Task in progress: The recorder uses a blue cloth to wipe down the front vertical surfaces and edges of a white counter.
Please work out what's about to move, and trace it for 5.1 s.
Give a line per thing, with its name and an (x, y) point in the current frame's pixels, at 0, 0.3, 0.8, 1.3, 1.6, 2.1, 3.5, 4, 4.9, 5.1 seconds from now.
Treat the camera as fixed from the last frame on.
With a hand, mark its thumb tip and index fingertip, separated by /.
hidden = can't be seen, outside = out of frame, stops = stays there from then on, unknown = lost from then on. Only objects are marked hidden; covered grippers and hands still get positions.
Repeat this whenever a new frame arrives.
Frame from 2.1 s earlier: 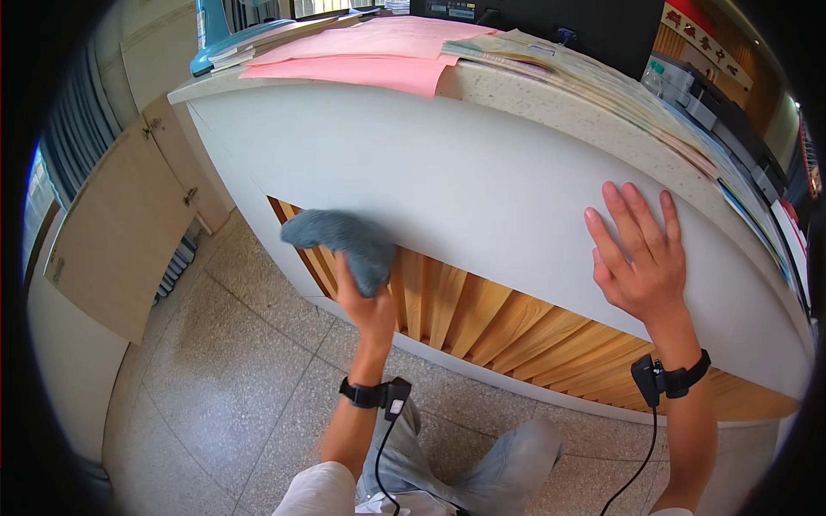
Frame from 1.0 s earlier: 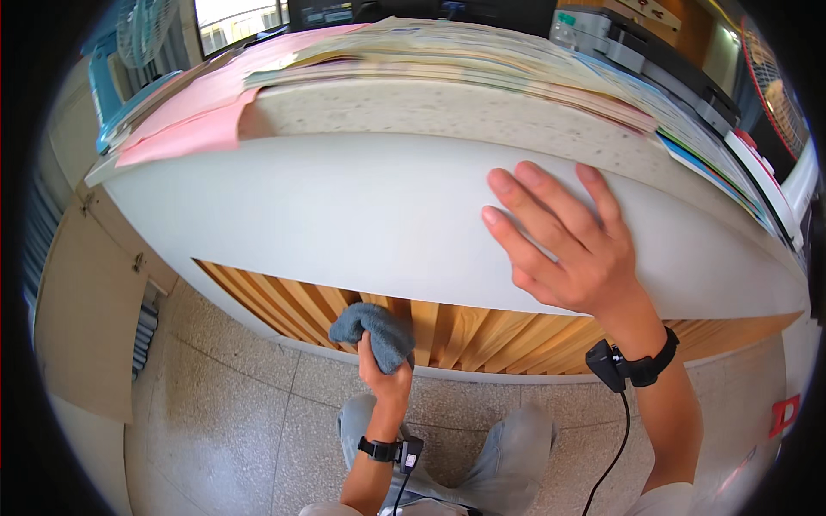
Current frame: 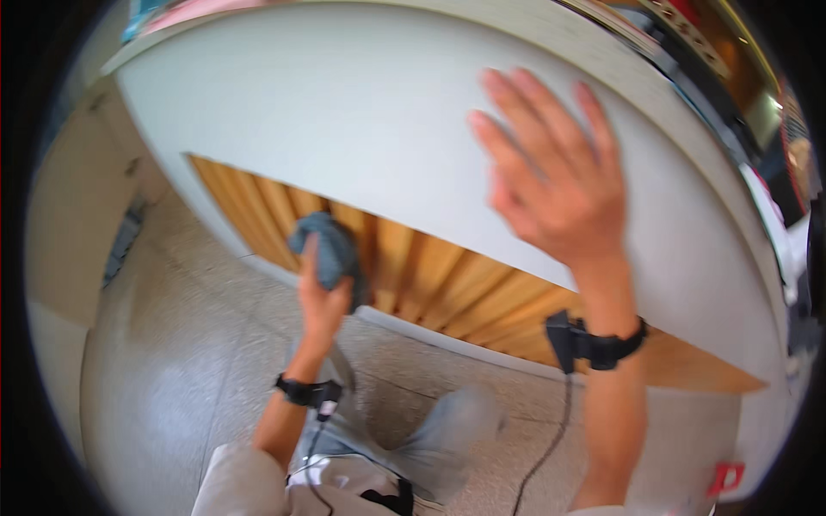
blue cloth: (329, 254) (327, 263) (367, 263) (366, 298) (384, 313) (428, 356) (518, 323) (492, 332) (489, 322) (500, 327)
left hand: (347, 279)/(322, 236) (336, 287)/(313, 245) (375, 288)/(360, 249) (368, 310)/(360, 279) (380, 318)/(378, 293) (436, 413)/(428, 379) (529, 83)/(587, 27) (518, 74)/(581, 18) (518, 62)/(574, 12) (506, 69)/(570, 15)
right hand: (508, 166)/(485, 124) (479, 159)/(470, 125) (500, 164)/(473, 126) (509, 164)/(473, 128) (501, 173)/(483, 128) (413, 404)/(433, 362) (494, 334)/(505, 324) (469, 338)/(480, 328) (470, 339)/(487, 326) (481, 338)/(492, 329)

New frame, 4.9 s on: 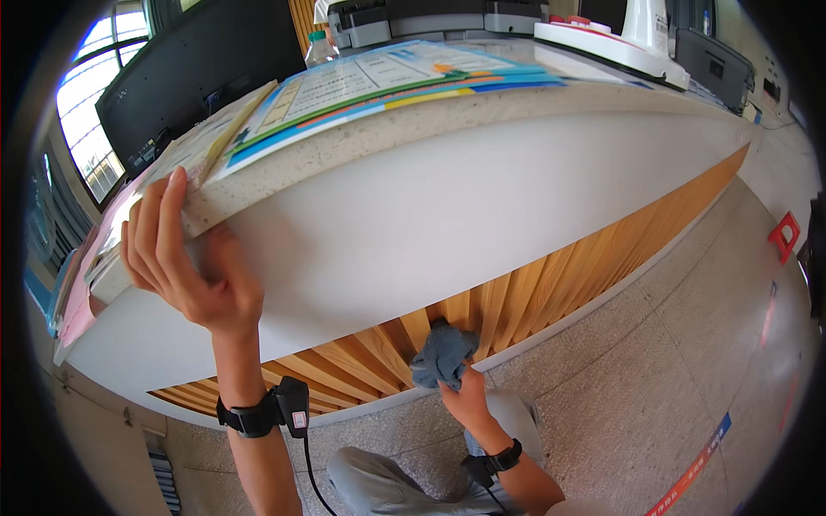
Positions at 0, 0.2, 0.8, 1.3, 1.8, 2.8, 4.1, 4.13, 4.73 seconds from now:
blue cloth: (444, 355) (452, 354) (452, 361) (449, 355) (447, 364) (450, 375) (449, 363) (449, 356) (452, 378)
left hand: (208, 225)/(182, 173) (213, 231)/(187, 171) (211, 225)/(183, 172) (220, 226)/(198, 165) (228, 231)/(206, 166) (222, 224)/(200, 163) (215, 213)/(197, 158) (214, 215)/(195, 160) (220, 214)/(201, 163)

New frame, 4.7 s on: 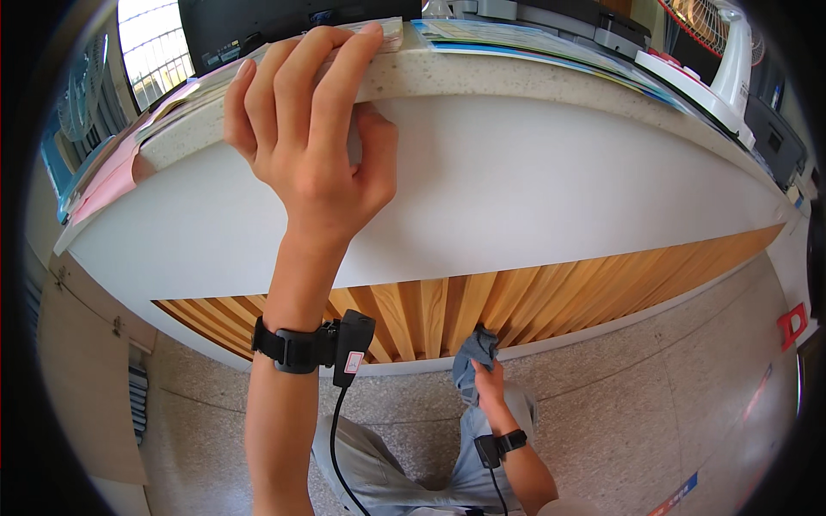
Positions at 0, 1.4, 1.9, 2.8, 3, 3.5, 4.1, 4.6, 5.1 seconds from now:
blue cloth: (474, 357) (482, 324) (450, 368) (446, 326) (441, 350) (443, 372) (408, 312) (420, 366) (415, 360)
left hand: (354, 103)/(381, 35) (379, 102)/(400, 32) (368, 102)/(388, 31) (335, 104)/(366, 27) (333, 104)/(362, 29) (348, 107)/(357, 29) (374, 111)/(392, 36) (362, 111)/(378, 42) (358, 112)/(375, 43)
right hand: (472, 356)/(475, 350) (479, 342)/(493, 319) (450, 359)/(455, 345) (453, 334)/(464, 317) (449, 350)/(453, 340) (441, 371)/(446, 362) (407, 340)/(413, 314) (423, 360)/(427, 352) (416, 356)/(423, 340)

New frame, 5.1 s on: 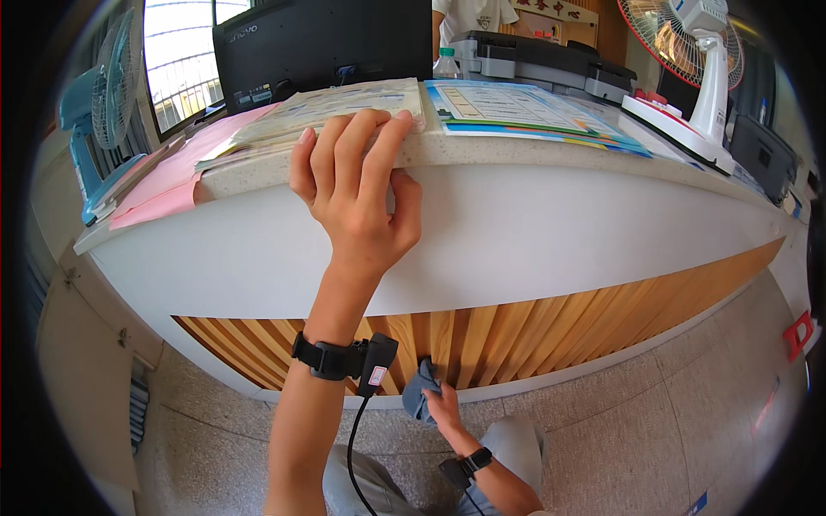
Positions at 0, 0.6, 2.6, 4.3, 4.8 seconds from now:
blue cloth: (421, 391) (418, 374) (482, 407) (514, 342) (510, 364)
left hand: (388, 171)/(405, 120) (392, 165)/(409, 111) (365, 154)/(403, 109) unknown
right hand: (422, 387)/(429, 373) (418, 382)/(424, 367) (511, 404)/(514, 397) (514, 366)/(524, 348) (504, 381)/(504, 365)

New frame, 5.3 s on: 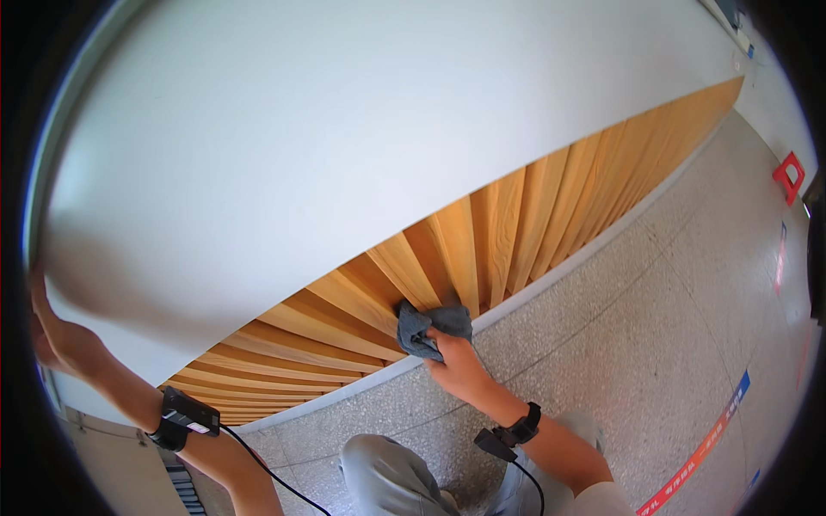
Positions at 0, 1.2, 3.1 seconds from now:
blue cloth: (430, 329) (444, 337) (443, 361)
right hand: (427, 355)/(422, 328) (443, 355)/(436, 337) (444, 355)/(450, 335)

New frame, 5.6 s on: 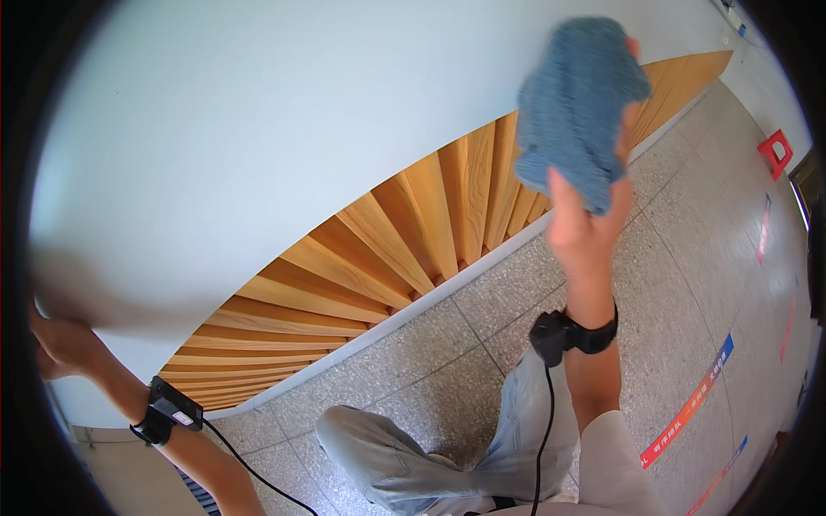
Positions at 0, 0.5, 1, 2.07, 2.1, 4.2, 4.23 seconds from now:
blue cloth: (581, 110) (483, 257) (467, 126) (487, 296) (493, 302) (601, 222) (608, 204)
right hand: (528, 148)/(572, 77) (459, 257)/(488, 251) (381, 191)/(409, 116) (519, 279)/(508, 267) (530, 280)/(520, 269) (619, 237)/(600, 216) (631, 224)/(611, 199)

